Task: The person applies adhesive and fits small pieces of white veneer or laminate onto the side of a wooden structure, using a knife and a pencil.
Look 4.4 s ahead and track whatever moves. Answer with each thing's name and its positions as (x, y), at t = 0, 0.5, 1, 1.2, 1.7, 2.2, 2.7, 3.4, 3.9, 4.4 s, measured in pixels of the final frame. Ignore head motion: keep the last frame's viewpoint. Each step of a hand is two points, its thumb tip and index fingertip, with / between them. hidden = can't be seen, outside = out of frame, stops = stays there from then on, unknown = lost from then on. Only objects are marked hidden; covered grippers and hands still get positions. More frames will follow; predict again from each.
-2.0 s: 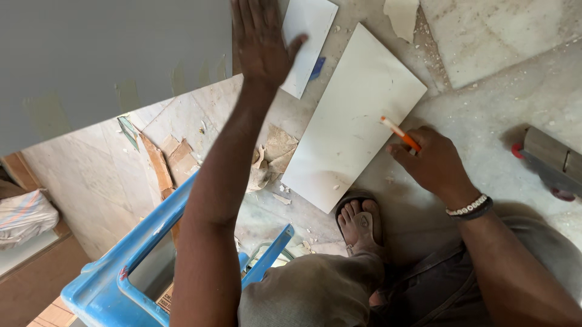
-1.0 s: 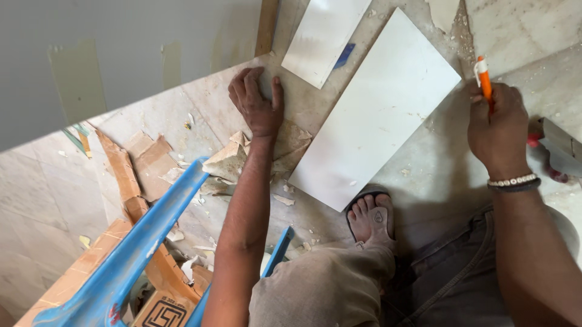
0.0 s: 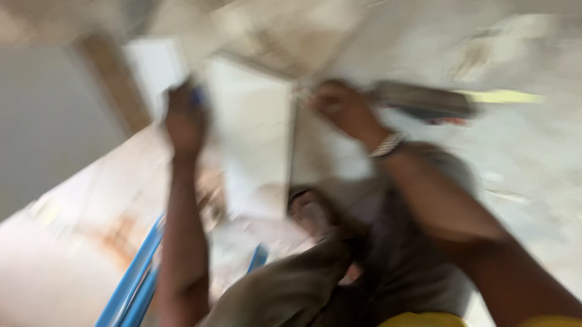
orange and white pen: (325, 88) (320, 98) stops
small blue blade: (196, 95) (186, 103) (252, 136) (253, 136) (212, 109) (173, 83) (138, 60) (136, 125) (128, 103) hidden
left hand: (197, 100)/(189, 74) (207, 94)/(199, 87) (248, 123)/(259, 124) (239, 119)/(243, 114) (166, 131)/(163, 135) (175, 135)/(174, 142) (176, 137)/(175, 145) (182, 134)/(178, 141) (180, 132)/(175, 138) (177, 131)/(172, 135)
right hand: (312, 102)/(320, 97) (319, 100)/(323, 90) (277, 125)/(266, 125) (260, 126)/(256, 125) unknown

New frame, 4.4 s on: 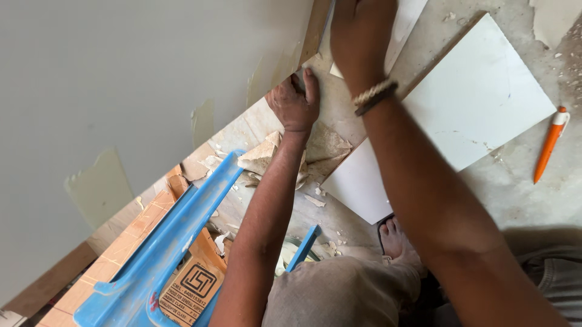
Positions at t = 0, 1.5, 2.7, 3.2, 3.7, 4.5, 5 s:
small white laminate piece: (402, 23) (339, 3) (315, 22) (307, 20) (419, 61) (417, 120) (436, 147)
large white laminated board: (441, 120) (441, 120) (441, 120) (441, 120) (441, 120) (441, 120) (417, 100)
left hand: (307, 70)/(298, 72) (304, 44)/(288, 50) (299, 57)/(306, 70) (294, 58)/(282, 73) (354, 87)/(343, 85) (371, 122)/(343, 115) (396, 137)/(373, 123)
right hand: outside (499, 109)/(525, 86) unknown

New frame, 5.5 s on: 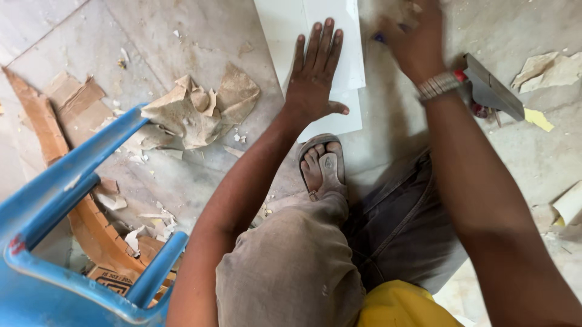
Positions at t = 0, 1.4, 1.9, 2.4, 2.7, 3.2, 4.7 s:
small white laminate piece: (340, 44) (306, 55) (327, 80) (346, 103) (384, 47) (402, 31) (335, 71)
large white laminated board: (305, 45) hidden (284, 178) (310, 57) (376, 43) (391, 40) (317, 64)
right hand: (383, 21)/outside (443, 76)/(496, 33) (333, 141)/(328, 119) (390, 111)/(394, 96) (395, 66)/(399, 52) (416, 34)/(415, 28) (351, 98)/(359, 66)

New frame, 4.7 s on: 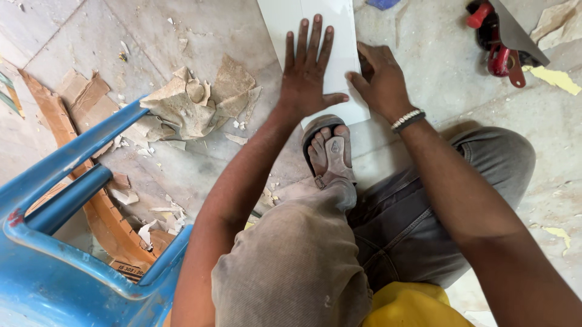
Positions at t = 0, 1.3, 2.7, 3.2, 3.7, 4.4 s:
small white laminate piece: (333, 50) (346, 52) (336, 35) (338, 37) (343, 43) (336, 40)
metal hand plane with red handles: (505, 38) (376, 73) (372, 37) stops
left hand: (349, 101)/(329, 29) (359, 98)/(336, 15) outside/(324, 14) (329, 32)/(322, 37) (347, 37)/(332, 13) (340, 28)/outside
right hand: (351, 77)/(357, 42) (394, 94)/(384, 79) (553, 26)/(550, 57) (545, 21)/outside (541, 22)/outside (540, 14)/(579, 1)

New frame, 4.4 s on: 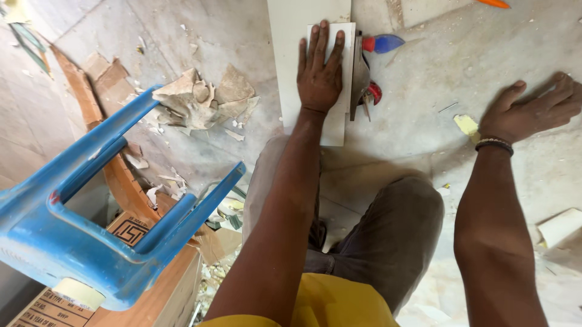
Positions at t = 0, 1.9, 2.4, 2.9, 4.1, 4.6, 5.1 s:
metal hand plane with red handles: (361, 76) hidden hidden hidden (365, 63) stops

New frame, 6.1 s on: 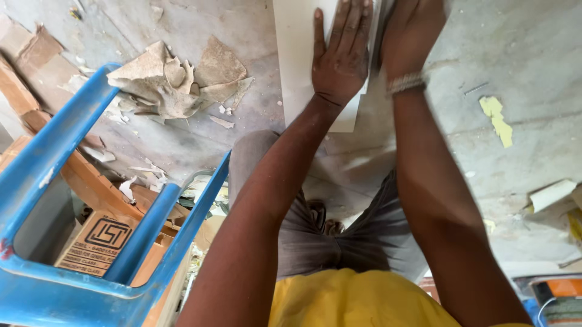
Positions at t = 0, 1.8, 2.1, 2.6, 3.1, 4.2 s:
small white laminate piece: (346, 41) (351, 37) (348, 37) (365, 31) (365, 31) (379, 51)
metal hand plane with red handles: (382, 29) (410, 35) stops
left hand: (356, 40)/(365, 4) (355, 39)/(371, 2) (361, 65)/(312, 13) outside outside (362, 50)/(350, 45)
right hand: (401, 24)/(396, 30) (550, 23)/(562, 18) (527, 41)/(552, 40) (529, 37)/(551, 40) (526, 39)/(549, 41) (515, 47)/(559, 34)

